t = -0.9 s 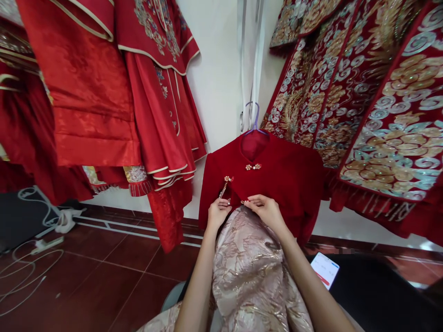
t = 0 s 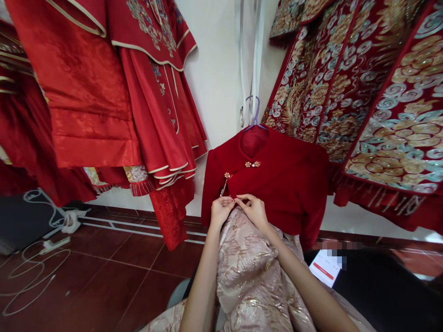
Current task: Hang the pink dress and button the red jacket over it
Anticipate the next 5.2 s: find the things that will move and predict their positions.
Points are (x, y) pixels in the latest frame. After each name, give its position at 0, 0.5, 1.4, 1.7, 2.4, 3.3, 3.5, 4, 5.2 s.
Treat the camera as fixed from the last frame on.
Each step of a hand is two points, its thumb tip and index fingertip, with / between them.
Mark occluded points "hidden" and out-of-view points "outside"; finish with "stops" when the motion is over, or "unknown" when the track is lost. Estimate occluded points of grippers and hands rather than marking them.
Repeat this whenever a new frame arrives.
left hand: (236, 203)/(233, 200) (229, 203)/(225, 196) (233, 204)/(233, 201) (236, 203)/(233, 202) (238, 198)/(240, 206) (237, 176)/(239, 179) (246, 167)/(247, 170) (260, 166)/(257, 163) (258, 164)/(257, 163)
right hand: (238, 200)/(237, 197) (240, 204)/(239, 200) (241, 208)/(240, 200) (241, 208)/(238, 202) (243, 212)/(245, 203) (256, 206)/(260, 201) (257, 213)/(262, 206) (283, 219)/(290, 211) (273, 175)/(274, 168)

